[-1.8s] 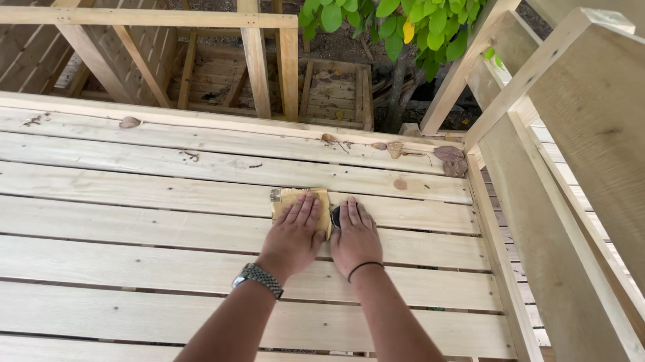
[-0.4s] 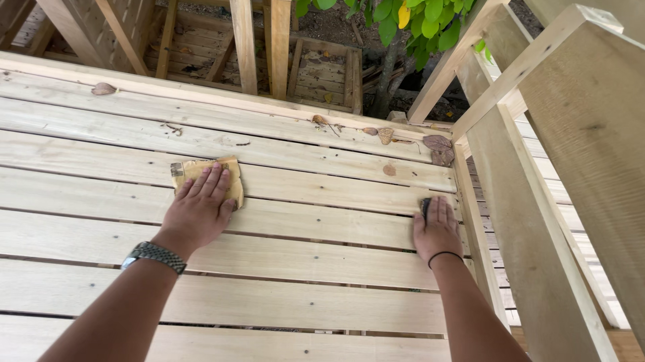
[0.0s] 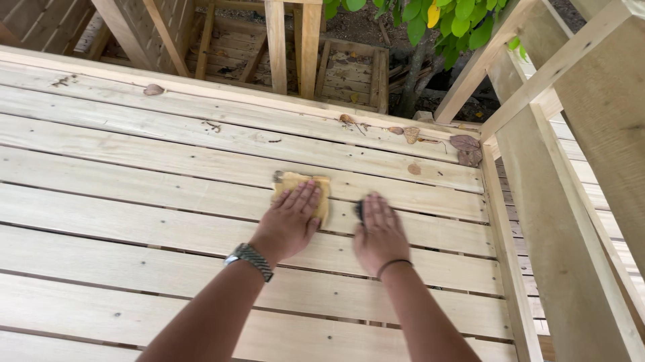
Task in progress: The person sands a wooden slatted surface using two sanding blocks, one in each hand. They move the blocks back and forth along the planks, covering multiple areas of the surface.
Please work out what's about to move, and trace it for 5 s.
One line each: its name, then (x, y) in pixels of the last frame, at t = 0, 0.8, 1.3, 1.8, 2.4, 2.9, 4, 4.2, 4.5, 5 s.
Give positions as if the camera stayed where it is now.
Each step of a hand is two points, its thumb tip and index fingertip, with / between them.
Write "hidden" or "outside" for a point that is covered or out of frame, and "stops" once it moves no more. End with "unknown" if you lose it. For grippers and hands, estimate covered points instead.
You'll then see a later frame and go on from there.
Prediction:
yellow sandpaper sheet: (301, 193) (243, 197) (260, 200) (228, 194) (232, 196) (319, 210) (329, 214) (338, 216) (329, 222) (339, 248)
black sandpaper piece: (367, 210) (457, 232) (438, 225) (398, 214) (407, 215) (384, 219) (457, 248) (468, 250) (451, 255) (432, 261)
left hand: (316, 215)/(314, 187) (267, 218)/(260, 188) (285, 225)/(281, 193) (252, 214)/(247, 184) (259, 219)/(256, 188) (335, 239)/(333, 208) (345, 244)/(345, 212) (363, 244)/(365, 207) (343, 252)/(344, 219) (353, 281)/(354, 246)
right hand: (361, 225)/(371, 199) (445, 237)/(463, 219) (427, 235)/(442, 212) (388, 225)/(403, 202) (400, 228)/(416, 208) (372, 237)/(389, 213) (440, 256)/(464, 242) (441, 256)/(472, 249) (429, 265)/(454, 249) (420, 278)/(440, 258)

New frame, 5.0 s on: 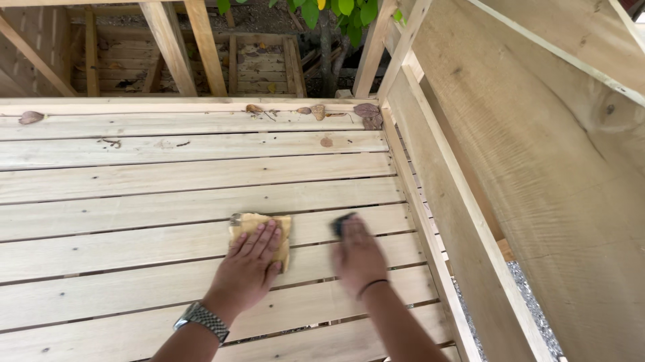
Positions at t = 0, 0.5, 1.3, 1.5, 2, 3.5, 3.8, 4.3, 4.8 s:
yellow sandpaper sheet: (260, 235) (261, 245) (251, 233) (255, 237) (258, 237) (261, 276) (234, 282) (237, 300) (252, 316)
black sandpaper piece: (345, 225) (337, 239) (349, 228) (321, 230) (299, 237) (355, 252) (386, 259) (374, 279) (336, 295)
left hand: (278, 261)/(276, 231) (281, 271)/(280, 235) (276, 258)/(271, 225) (273, 262)/(272, 227) (278, 265)/(275, 232) (285, 293)/(280, 255) (264, 304)/(257, 264) (261, 330)/(254, 291) (275, 347)/(269, 309)
right hand: (336, 242)/(352, 221) (334, 258)/(346, 235) (333, 244)/(353, 222) (316, 253)/(327, 227) (290, 264)/(303, 233) (343, 276)/(363, 250) (377, 272)/(394, 253) (366, 305)/(380, 275) (332, 325)/(342, 292)

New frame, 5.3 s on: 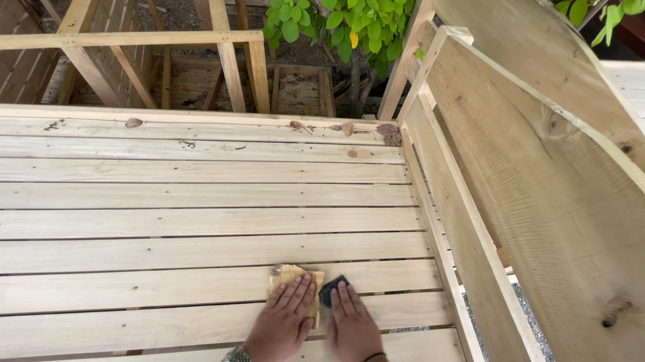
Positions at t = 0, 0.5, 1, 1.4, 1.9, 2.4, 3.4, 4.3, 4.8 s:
yellow sandpaper sheet: (295, 287) (300, 255) (283, 230) (255, 211) (246, 201) (251, 200) (265, 176) (269, 147) (268, 154)
black sandpaper piece: (335, 292) (334, 262) (344, 232) (393, 212) (382, 205) (320, 220) (351, 170) (360, 158) (349, 159)
left hand: (311, 318)/(308, 283) (317, 281)/(315, 251) (303, 247)/(296, 221) (274, 227)/(266, 204) (267, 219)/(259, 196) (270, 215)/(264, 193) (289, 191)/(277, 170) (277, 163)/(275, 151) (291, 168)/(283, 153)
right hand: (332, 317)/(343, 290) (324, 285)/(334, 263) (333, 250)/(346, 232) (383, 218)/(395, 205) (370, 217)/(384, 201) (314, 233)/(322, 214) (330, 175)/(349, 162) (352, 161)/(363, 150) (343, 165)/(351, 151)

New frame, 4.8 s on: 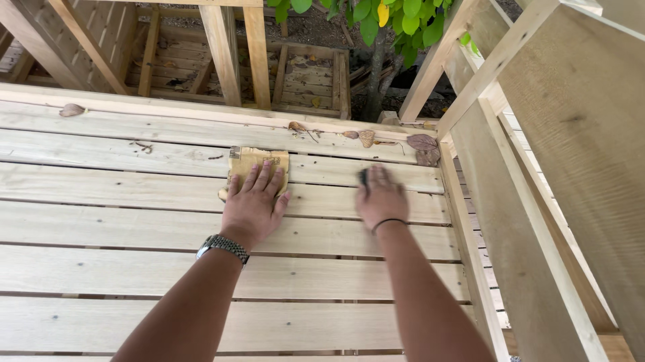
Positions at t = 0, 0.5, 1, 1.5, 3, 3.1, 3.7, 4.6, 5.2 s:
black sandpaper piece: (371, 178) (363, 172) (334, 168) (330, 179) (422, 176) (420, 179) (357, 174) (342, 169) (342, 169)
right hand: (362, 187)/(374, 167) (356, 181)/(370, 163) (328, 178)/(342, 160) (315, 188)/(336, 169) (406, 180)/(432, 165) (398, 187)/(427, 173) (339, 182)/(364, 162) (348, 137)/(362, 124) (289, 138)/(307, 124)

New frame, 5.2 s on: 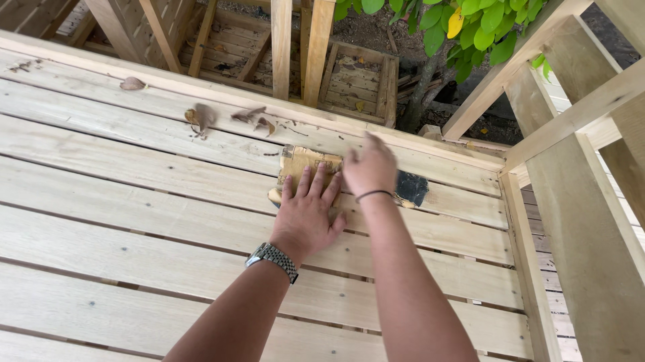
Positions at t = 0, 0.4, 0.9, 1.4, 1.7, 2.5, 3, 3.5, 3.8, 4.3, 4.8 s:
yellow sandpaper sheet: (309, 171) (293, 171) (319, 174) (314, 172) stops
black sandpaper piece: (408, 188) (373, 180) (390, 164) (446, 173) (471, 176) (410, 163) (417, 166) (437, 173) (472, 181) (381, 148) (397, 172)
left hand: (344, 211)/(336, 172) (342, 208)/(328, 172) (351, 224)/(342, 179) (349, 221)/(335, 179) stops
right hand: (348, 145)/(367, 132) (352, 198)/(374, 174) (361, 175)/(381, 157) (418, 172)/(431, 194) (451, 176)/(470, 166) (367, 167)/(395, 152) (376, 166)/(402, 155) (402, 172)/(422, 168) (450, 179)/(457, 175) (368, 159)/(370, 150) (354, 193)/(374, 173)

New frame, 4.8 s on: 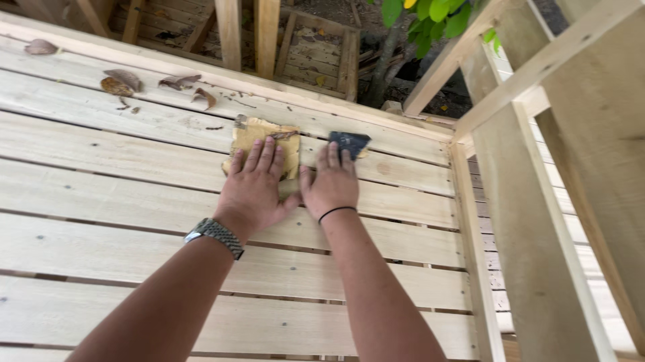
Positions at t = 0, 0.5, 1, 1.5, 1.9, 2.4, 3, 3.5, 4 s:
yellow sandpaper sheet: (264, 145) (263, 146) (267, 148) (265, 148) (283, 154) (273, 148) (249, 138) (157, 117) (140, 115)
black sandpaper piece: (348, 145) (375, 157) (360, 171) (359, 186) (418, 178) (430, 177) (427, 179) (427, 177) (370, 167)
left hand: (298, 194)/(277, 145) (298, 191)/(277, 145) (294, 189)/(276, 148) (295, 188)/(276, 148) (304, 197)/(297, 157) (304, 190)/(284, 147) (288, 177)/(264, 136) (202, 149)/(172, 114) (186, 156)/(161, 114)
right hand: (308, 168)/(328, 148) (336, 173)/(360, 154) (391, 154)/(386, 160) (353, 194)/(360, 186) (393, 170)/(414, 159) (415, 174)/(428, 162) (407, 174)/(424, 165) (409, 176)/(423, 168) (352, 172)/(366, 156)

